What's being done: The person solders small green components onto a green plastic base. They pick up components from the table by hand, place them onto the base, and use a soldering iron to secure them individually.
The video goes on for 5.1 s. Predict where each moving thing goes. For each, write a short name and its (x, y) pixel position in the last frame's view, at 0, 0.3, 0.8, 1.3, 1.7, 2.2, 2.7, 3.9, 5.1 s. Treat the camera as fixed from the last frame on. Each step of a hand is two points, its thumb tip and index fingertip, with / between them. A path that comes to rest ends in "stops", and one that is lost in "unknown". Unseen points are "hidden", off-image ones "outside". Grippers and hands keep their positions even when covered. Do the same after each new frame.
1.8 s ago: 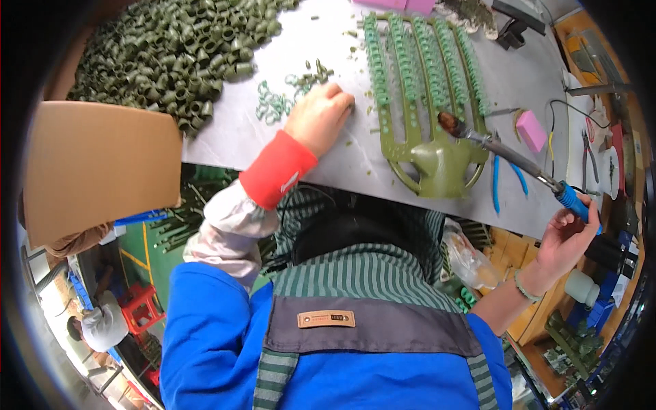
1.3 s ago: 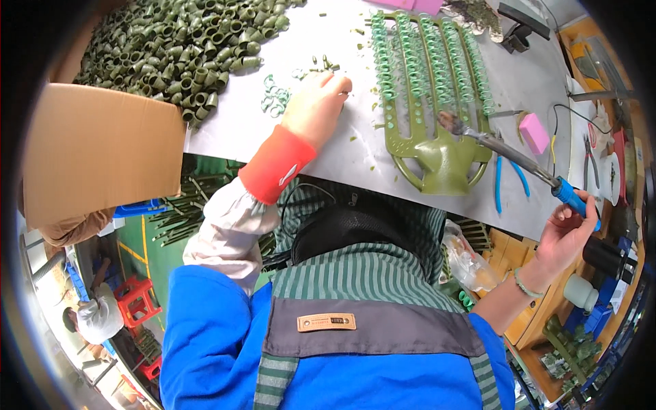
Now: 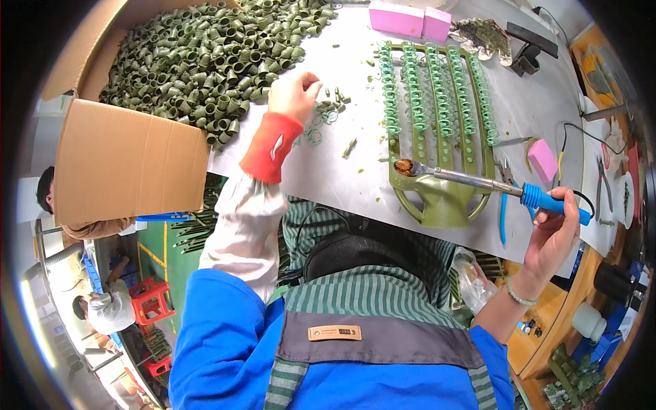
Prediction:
blue-handled soldering iron: (495, 186) (500, 187) (487, 175) (500, 190) (506, 191) (514, 181) (514, 178) (511, 182) (526, 176)
small olive peg: hidden (340, 91) (395, 160) stops
small olive peg: hidden hidden hidden hidden hidden (411, 133) (419, 147) hidden hidden
left hand: (324, 87)/(319, 84) (335, 95)/(335, 89) (385, 159)/(391, 154) (340, 90)/(334, 85) (331, 88)/(334, 83) (398, 134)/(407, 126) (416, 140)/(422, 133) (413, 158)/(423, 153) (441, 145)/(449, 141)
right hand: (573, 196)/(557, 195) (575, 199)/(561, 197) (556, 182)/(543, 177) (576, 196)/(561, 197) (582, 200)/(566, 199) (583, 196)/(570, 194) (581, 196)/(569, 192) (577, 194)/(567, 188) (584, 195)/(572, 192)

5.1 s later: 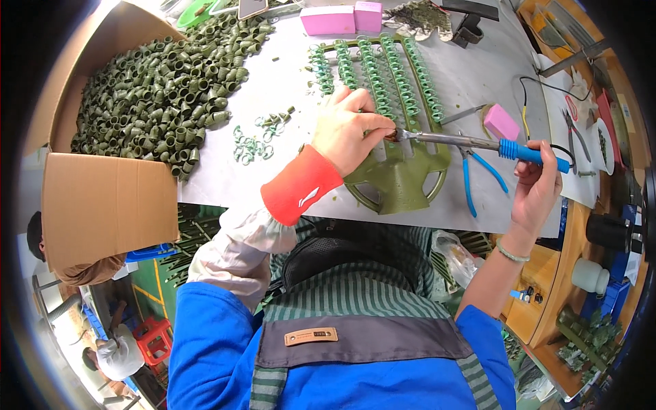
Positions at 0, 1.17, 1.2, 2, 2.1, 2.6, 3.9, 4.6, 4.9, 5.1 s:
blue-handled soldering iron: (480, 143) (486, 153) (484, 152) (512, 166) (512, 165) (512, 167) (499, 153) (509, 170) (505, 168) (496, 162)
small olive peg: hidden hidden hidden hidden hidden hidden hidden (302, 123) (408, 139) (412, 147)
left hand: (383, 132)/(390, 126) (383, 147)/(388, 142) (384, 147)/(389, 143) (394, 216)/(400, 201) (384, 213)/(390, 204) (300, 148)/(302, 140) (401, 126)/(406, 121) (299, 134)/(302, 125) (396, 141)/(404, 135) (407, 144)/(414, 139)
right hand: (548, 148)/(534, 147) (558, 152)/(545, 152) (555, 150)/(543, 150) (582, 179)/(570, 177) (584, 181)/(572, 179) (586, 183)/(574, 181) (565, 165)/(551, 163) (579, 184)/(567, 180) (573, 180)/(558, 177) (561, 172)/(547, 170)

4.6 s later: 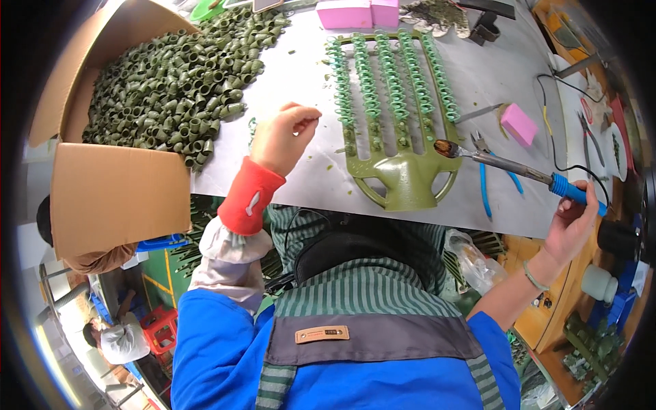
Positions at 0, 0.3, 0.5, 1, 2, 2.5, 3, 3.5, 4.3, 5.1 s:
blue-handled soldering iron: (526, 171) (521, 169) (514, 162) (522, 180) (530, 162) (533, 182) (535, 182) (533, 176) (553, 176) (564, 154)
green slotted plastic base: (395, 118) (395, 118) (395, 118) (395, 118) (395, 118) (395, 118) (395, 118) (395, 118) (398, 117) (381, 109)
small olive peg: (320, 115) (427, 134) (431, 143) (429, 140) (429, 140) (429, 140) (429, 140) (430, 140) (430, 140) hidden
small olive peg: hidden hidden hidden hidden hidden hidden (292, 103) (459, 146) (455, 144) hidden
left hand: (317, 126)/(319, 117) (415, 136)/(423, 131) (426, 140)/(433, 135) (334, 95)/(331, 90) (453, 129)/(457, 125) (379, 76)/(374, 71) (293, 105)/(295, 96) (450, 143)/(458, 140) (358, 188)/(361, 160) (433, 218)/(428, 171)
right hand: (594, 189)/(582, 184) (588, 184)/(574, 181) (577, 175)/(563, 172) (591, 193)/(580, 189) (588, 181)/(575, 177) (597, 201)/(586, 197) (599, 200)/(588, 197) (592, 194)/(580, 191) (602, 212)/(593, 206) (600, 212)/(594, 200)

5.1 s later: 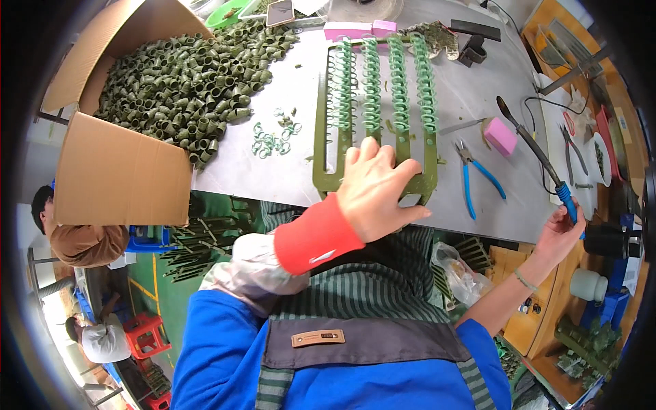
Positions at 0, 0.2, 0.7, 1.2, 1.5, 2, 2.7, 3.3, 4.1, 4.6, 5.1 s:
blue-handled soldering iron: (544, 161) (540, 148) (531, 144) (525, 129) (528, 128) (541, 148) (548, 149) (455, 151) (364, 134) (371, 137) (376, 141)
green slotted plastic base: (375, 119) (382, 133) (386, 139) (386, 139) (386, 139) (391, 140) (419, 136) stops
small light green ring clip: hidden hidden hidden hidden hidden hidden hidden (305, 100) (332, 75) (347, 74) (346, 76)
left hand: (420, 214)/(415, 172) (426, 203)/(413, 174) (298, 104)/(288, 105) (306, 80)/(307, 77) (303, 105)/(304, 96) (362, 196)/(371, 181) (291, 116)/(287, 114) (303, 101)/(299, 96) (330, 77)/(337, 72) (345, 77)/(349, 71) (319, 70)/(320, 64)
right hand: (581, 210)/(575, 200) (579, 206)/(571, 192) (577, 194)/(568, 184) (574, 167)/(563, 160) (584, 172)/(573, 163) (588, 197)/(579, 190) (606, 228)/(592, 208) (539, 230)/(523, 208) (388, 186)/(383, 159) unknown

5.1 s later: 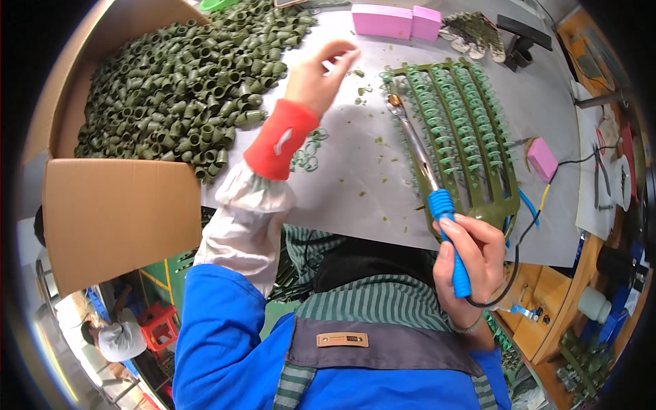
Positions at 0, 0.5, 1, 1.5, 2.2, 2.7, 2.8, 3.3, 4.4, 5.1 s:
blue-handled soldering iron: (433, 180) (432, 198) (429, 204) (433, 189) (435, 184) (429, 203) (429, 204) (430, 208) (439, 196) (434, 213)
small light green ring clip: hidden hidden (324, 145) (380, 90) (396, 80) (386, 86) stops
small light green ring clip: hidden hidden hidden hidden hidden (280, 126) (288, 123) (292, 123) (399, 92) (390, 95)
left hand: (349, 65)/(348, 57) (322, 137)/(319, 127) (327, 148)/(325, 140) (370, 94)/(377, 86) (384, 78)/(384, 72) (280, 132)/(277, 123) (284, 119)/(286, 110) (291, 121)/(284, 116) (388, 90)/(392, 81) (275, 145)/(279, 135)
right hand: (441, 245)/(444, 221) (445, 262)/(448, 242) (445, 266)/(447, 245) (444, 249)/(448, 229) (447, 243)/(450, 222) (451, 265)/(451, 246) (452, 267)/(451, 248) (452, 270)/(452, 251) (449, 252)/(454, 234) (454, 274)/(454, 256)

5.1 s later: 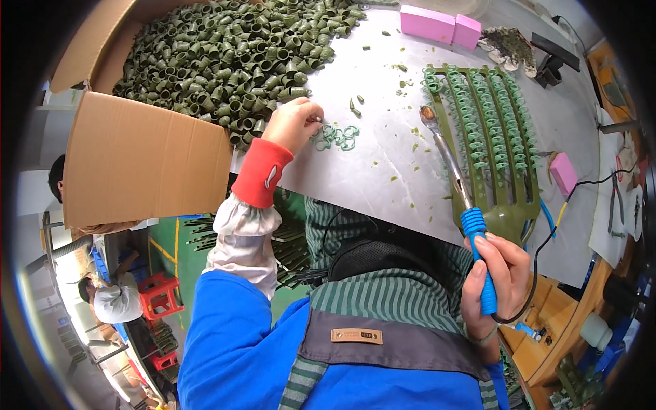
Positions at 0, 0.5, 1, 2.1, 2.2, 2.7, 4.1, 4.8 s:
blue-handled soldering iron: (465, 198) (472, 189) (472, 191) (469, 211) (471, 210) (474, 194) (476, 216) (478, 223)
small light green ring clip: (321, 122) (440, 95) (441, 96) (437, 96) (437, 96) (437, 96) (437, 96) hidden
small light green ring clip: hidden hidden hidden hidden (346, 116) (447, 102) (440, 105) (440, 105)
small light green ring clip: hidden hidden hidden hidden hidden hidden (425, 115) (444, 116)
left hand: (317, 123)/(322, 114) (432, 98)/(437, 90) (432, 95)/(438, 89) (303, 126)/(305, 122) (343, 121)/(346, 115) (440, 103)/(444, 100) (419, 118)/(425, 110) (429, 100)/(429, 92)
right hand: (478, 261)/(481, 240) (476, 247)/(483, 227) (477, 249)/(484, 229) (479, 274)/(485, 254) (477, 272)/(484, 253) (473, 248)/(483, 229) (476, 275)/(486, 255) (479, 281)/(488, 263)

